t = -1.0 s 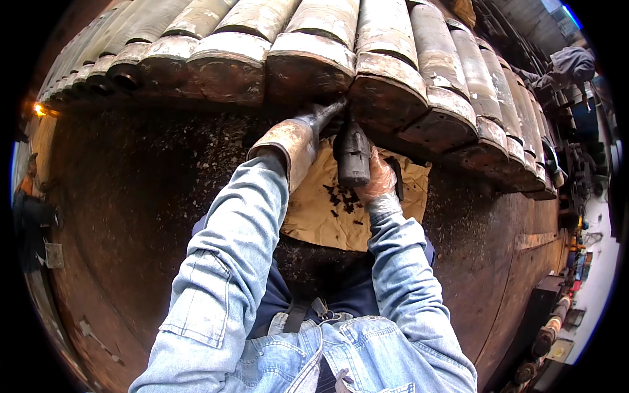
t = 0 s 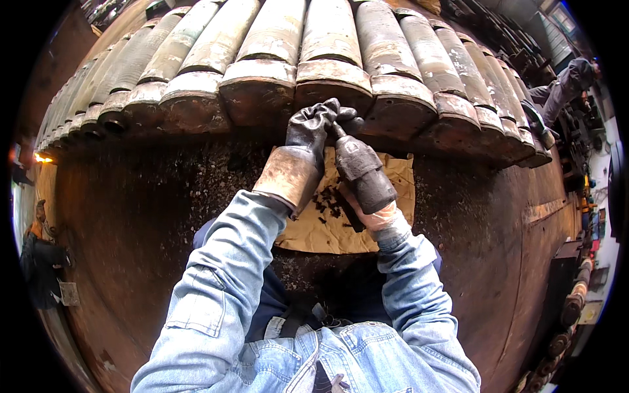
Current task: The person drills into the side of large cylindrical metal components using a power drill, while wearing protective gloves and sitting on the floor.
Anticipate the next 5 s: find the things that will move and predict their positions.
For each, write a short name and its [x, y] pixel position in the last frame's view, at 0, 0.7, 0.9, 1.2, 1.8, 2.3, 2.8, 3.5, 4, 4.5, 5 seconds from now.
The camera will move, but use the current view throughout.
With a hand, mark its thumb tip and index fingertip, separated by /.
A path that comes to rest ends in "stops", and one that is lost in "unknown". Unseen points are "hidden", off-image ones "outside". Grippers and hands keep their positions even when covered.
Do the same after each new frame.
dark cordless power drill: [362, 172] [359, 163] [358, 156] [353, 138] [320, 133] [324, 133] [311, 136] [319, 136] stops
left hand: [333, 103]/[342, 104] [307, 101]/[318, 103] [309, 109]/[308, 110] [300, 129]/[287, 124] [279, 126]/[278, 122] [269, 126]/[270, 121] [266, 129]/[266, 123] [273, 133]/[270, 125] [272, 136]/[269, 128] [272, 136]/[269, 128] [278, 126]/[278, 123]
right hand: [340, 190]/[346, 144] [335, 190]/[331, 174] [329, 178]/[328, 159] [325, 158]/[327, 143] [302, 143]/[317, 117] [309, 138]/[314, 114] [318, 148]/[326, 127] [310, 148]/[321, 125] [306, 145]/[319, 123] [307, 146]/[320, 128] [312, 148]/[323, 133]

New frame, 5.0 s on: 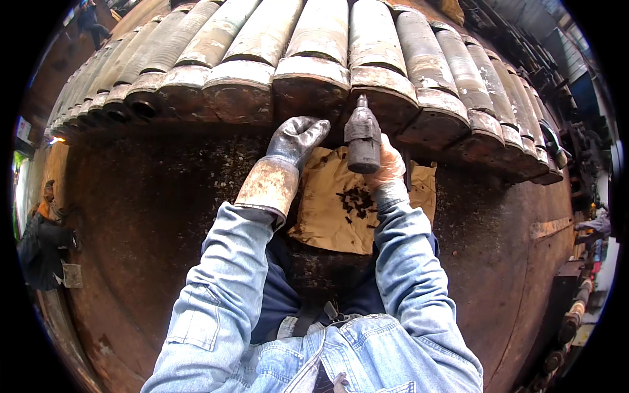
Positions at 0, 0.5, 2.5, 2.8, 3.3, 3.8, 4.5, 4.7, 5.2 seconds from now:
dark cordless power drill: [363, 139] [371, 147] [467, 217] [482, 222] [500, 223] [498, 214] [498, 210] [497, 208] [495, 204]
brown paper sheet with loose bolts: [360, 200] [360, 200] [360, 200] [360, 200] [360, 200] [364, 201] [364, 201] [338, 196] [316, 198]
left hand: [326, 126]/[323, 123] [339, 102]/[345, 112] [465, 153]/[469, 159] [418, 156]/[417, 157] [316, 213]/[304, 207] [303, 197]/[294, 192] [300, 205]/[291, 201] [259, 198]/[249, 194] [237, 200]/[223, 199]
right hand: [353, 150]/[364, 137] [370, 147]/[363, 130] [443, 234]/[439, 221] [459, 233]/[458, 216] [480, 226]/[470, 228] [477, 222]/[474, 204] [477, 218]/[471, 200] stops

